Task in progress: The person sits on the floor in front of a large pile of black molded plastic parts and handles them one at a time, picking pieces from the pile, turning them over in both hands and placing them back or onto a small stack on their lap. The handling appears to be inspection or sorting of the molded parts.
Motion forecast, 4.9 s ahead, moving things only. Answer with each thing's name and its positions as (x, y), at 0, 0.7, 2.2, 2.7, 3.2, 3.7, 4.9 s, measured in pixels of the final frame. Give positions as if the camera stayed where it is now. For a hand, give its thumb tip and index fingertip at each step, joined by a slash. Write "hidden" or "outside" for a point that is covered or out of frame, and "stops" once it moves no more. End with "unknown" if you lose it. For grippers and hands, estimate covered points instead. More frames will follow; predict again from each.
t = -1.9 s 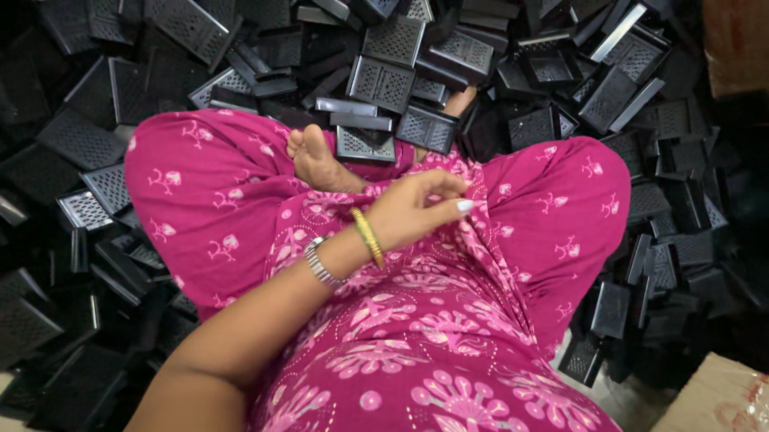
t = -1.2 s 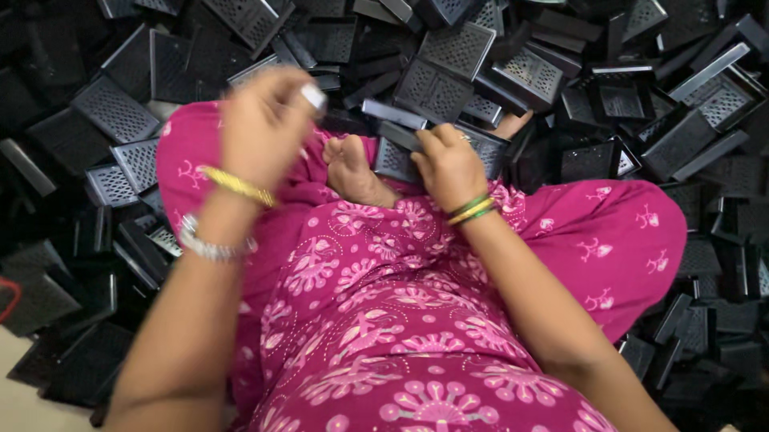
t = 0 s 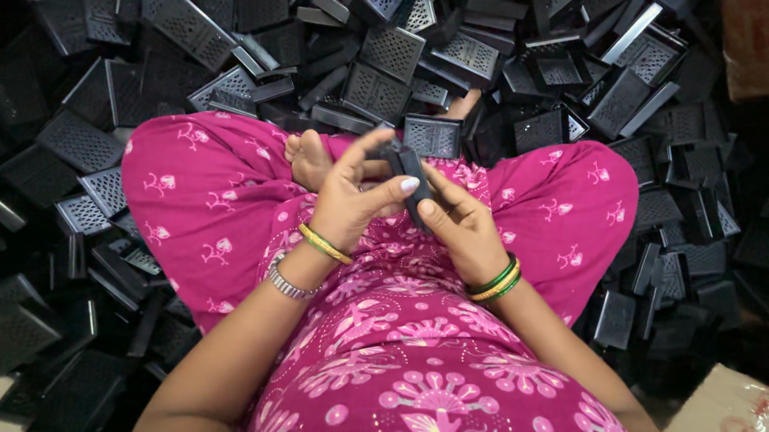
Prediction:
black perforated plastic case: (410, 182) (424, 208) (388, 235) stops
black perforated plastic case: (431, 136) (431, 136) (457, 117) (410, 145) (408, 172) (401, 177) (395, 163)
black plastic case half: hidden hidden (323, 48) (392, 140) (396, 165) (390, 171) hidden
black perforated plastic tray: hidden hidden hidden (444, 130) (444, 130) (444, 130) (429, 139)
black perforated plastic panel: hidden hidden hidden (225, 90) (225, 90) (225, 90) (244, 85)
left hand: (404, 183)/(391, 140) (401, 204)/(402, 173) (310, 71)/(283, 60) (393, 164)/(387, 128) (404, 182)/(390, 126) (401, 198)/(385, 140) (251, 99)/(223, 83)
right hand: (425, 203)/(422, 163) (422, 239)/(418, 198) (462, 107)/(467, 89) (408, 173)/(416, 115) (419, 189)/(413, 150) (418, 218)/(409, 165) (443, 156)/(435, 116)

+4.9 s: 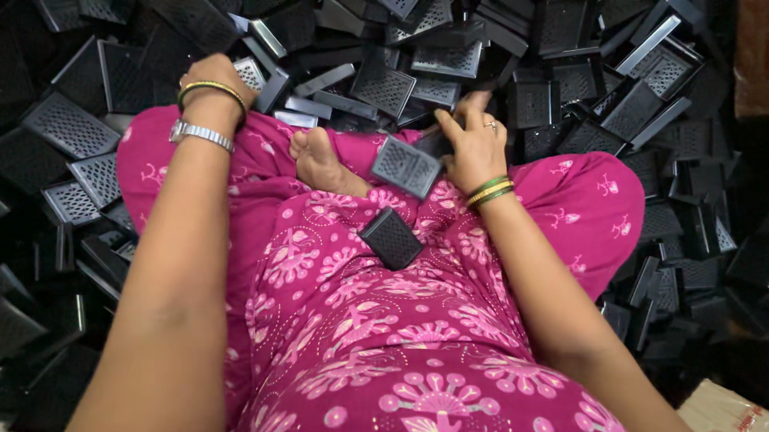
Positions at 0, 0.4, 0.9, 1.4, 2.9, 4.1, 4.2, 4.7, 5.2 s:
black perforated plastic case: (406, 166) (406, 166) (381, 200) (397, 246) stops
black perforated plastic panel: (382, 86) (382, 86) (382, 86) (382, 86) (382, 86) (382, 86) (382, 86) (470, 127) (484, 130)
black perforated plastic tray: (435, 142) (422, 142) (366, 158) (439, 153) (428, 191) (404, 257) (403, 248) stops
black perforated plastic panel: (246, 74) (222, 57) (303, 115) (371, 167) (423, 198) hidden hidden hidden hidden
black plastic case half: hidden hidden hidden hidden hidden hidden hidden (350, 79) (387, 79)
left hand: (252, 89)/(223, 70) (192, 34)/(191, 35) (290, 94)/(309, 99) (370, 160)/(353, 103) (426, 203)/(406, 137) (356, 124)/(353, 120) (353, 97)/(351, 94) (380, 114)/(390, 91) (408, 111)/(376, 37)
right hand: (447, 159)/(442, 118) (438, 145)/(441, 133) (385, 189)/(384, 174) (441, 179)/(440, 154) (444, 228)/(441, 177) (405, 221)/(401, 205) (385, 154)/(384, 139) (482, 150)/(479, 133) (471, 144)/(475, 112)

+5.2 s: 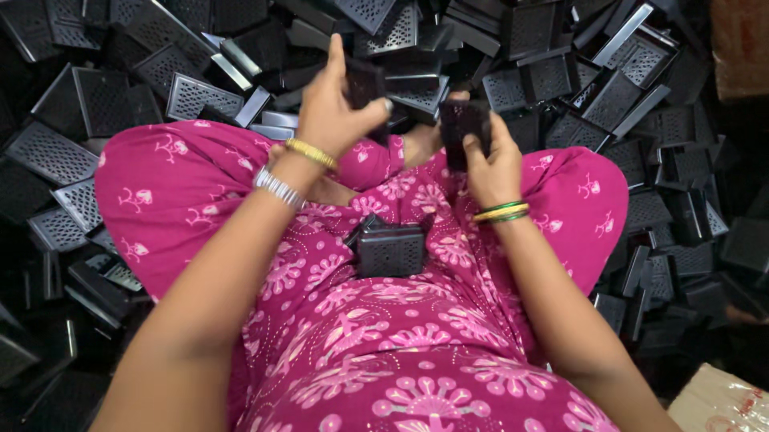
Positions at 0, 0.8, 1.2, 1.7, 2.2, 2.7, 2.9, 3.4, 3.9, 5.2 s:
black perforated plastic panel: (465, 130) (402, 180) (399, 189) (405, 194) (396, 216) (420, 246) stops
black plastic case half: (364, 86) (386, 172) (383, 180) (389, 188) hidden hidden hidden hidden hidden hidden
black perforated plastic case: hidden (460, 145) (460, 145) (460, 145) (460, 145) (462, 121) (462, 115) (481, 119) (415, 147) (374, 191)
black plastic case half: hidden hidden hidden hidden hidden hidden hidden (249, 70) (383, 170) (364, 184)
left hand: (387, 117)/(349, 45) (394, 196)/(382, 134) (390, 207)/(378, 139) (396, 210)/(383, 145) (370, 217)/(376, 180) (361, 199)/(348, 194) (219, 86)/(220, 86) (252, 77)/(238, 69) (377, 154)/(388, 128) (375, 196)/(354, 142)
right hand: (454, 144)/(456, 112) (416, 211)/(410, 162) (415, 220)/(407, 170) (418, 226)/(412, 177) (410, 246)/(400, 201) (439, 128)/(475, 98) (452, 118)/(470, 84) (504, 117)/(512, 101) (438, 159)/(425, 138) (402, 221)/(391, 181)

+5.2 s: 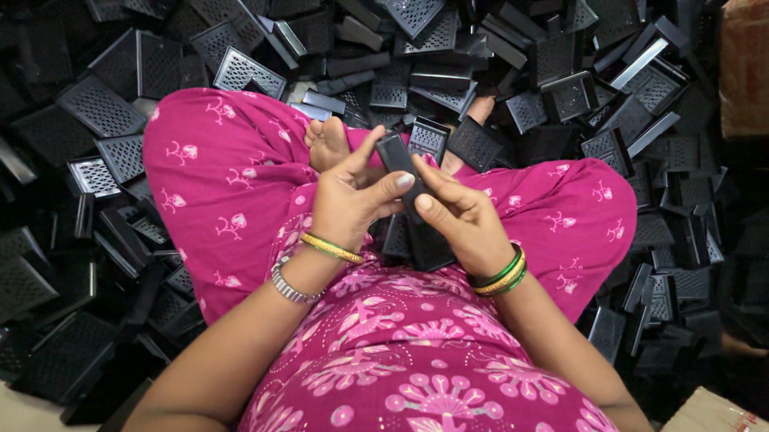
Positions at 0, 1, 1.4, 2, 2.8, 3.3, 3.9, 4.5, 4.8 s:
black perforated plastic case: (401, 170) (428, 233) (439, 247) (439, 247) (439, 247) (439, 247) (439, 247) (425, 256) (419, 252)
black plastic case half: hidden (118, 60) (189, 80) (329, 121) (418, 197) (403, 171) (441, 160) (432, 210) (420, 229)
black perforated plastic panel: hidden hidden hidden (452, 74) (458, 123) (457, 167) stops
left hand: (401, 176)/(384, 128) (191, 68)/(145, 59) (168, 3)/outside (307, 93)/(329, 96) (437, 178)/(414, 139) (407, 161)/(369, 96) (430, 169)/(438, 122) (403, 228)/(406, 213) (389, 245)/(402, 212)
right hand: (424, 203)/(416, 167) (447, 255)/(419, 218) (445, 125)/(445, 115) (431, 88)/(446, 50) (494, 135)/(459, 122) (427, 200)/(415, 162) (459, 197)/(459, 154) (432, 274)/(449, 188) (422, 288)/(416, 213)

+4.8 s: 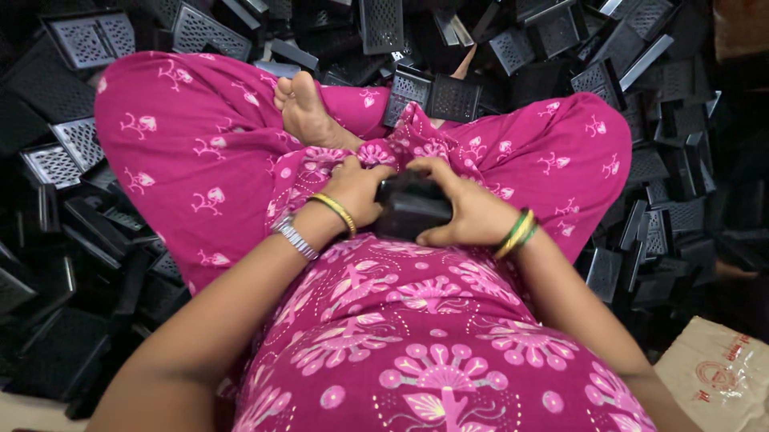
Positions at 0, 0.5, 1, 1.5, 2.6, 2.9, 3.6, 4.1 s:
black perforated plastic case: (413, 210) (424, 197) (571, 210) (632, 269) (561, 212) (564, 249) hidden hidden
left hand: (382, 207)/(392, 172) (426, 217)/(419, 171) (545, 228)/(546, 130) (629, 300)/(672, 228) (518, 167)/(525, 129) (560, 181)/(553, 145) (237, 85)/(227, 87) (209, 78)/(210, 87)
right hand: (420, 245)/(407, 168) (632, 292)/(703, 273) (684, 293)/outside (589, 288)/(633, 247) (595, 221)/(570, 183) (597, 269)/(602, 215) (705, 254)/(721, 253) (379, 125)/(402, 115)

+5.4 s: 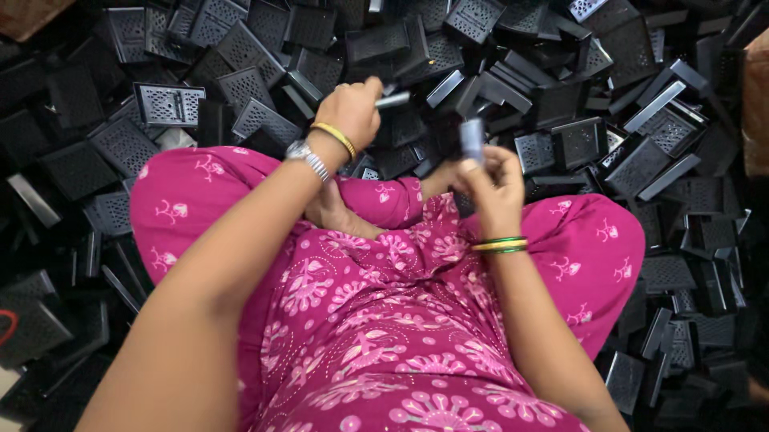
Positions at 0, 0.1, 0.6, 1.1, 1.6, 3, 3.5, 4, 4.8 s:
black perforated plastic tray: (466, 142) (485, 147) (445, 204) (425, 214) (427, 256) (387, 260) stops
black plastic case half: (392, 101) (409, 119) (432, 206) (414, 206) hidden hidden hidden hidden hidden
black plastic case half: hidden hidden hidden hidden hidden hidden (295, 117) (364, 151) (394, 184)
glossy black plastic case half: hidden hidden hidden hidden hidden hidden hidden (396, 166) (412, 195)
left hand: (371, 108)/(375, 96) (381, 121)/(383, 99) (438, 234)/(425, 214) (425, 227)/(413, 170) (406, 242)/(417, 214) (380, 260)/(390, 169) (253, 99)/(279, 79) (361, 155)/(359, 114) (397, 186)/(394, 148)
right hand: (468, 160)/(481, 145) (493, 154)/(492, 140) (454, 221)/(462, 181) (434, 244)/(433, 200) (433, 281)/(421, 246) (439, 163)/(442, 161) (391, 140)/(387, 131) (407, 168)/(403, 145) (424, 224)/(416, 185)

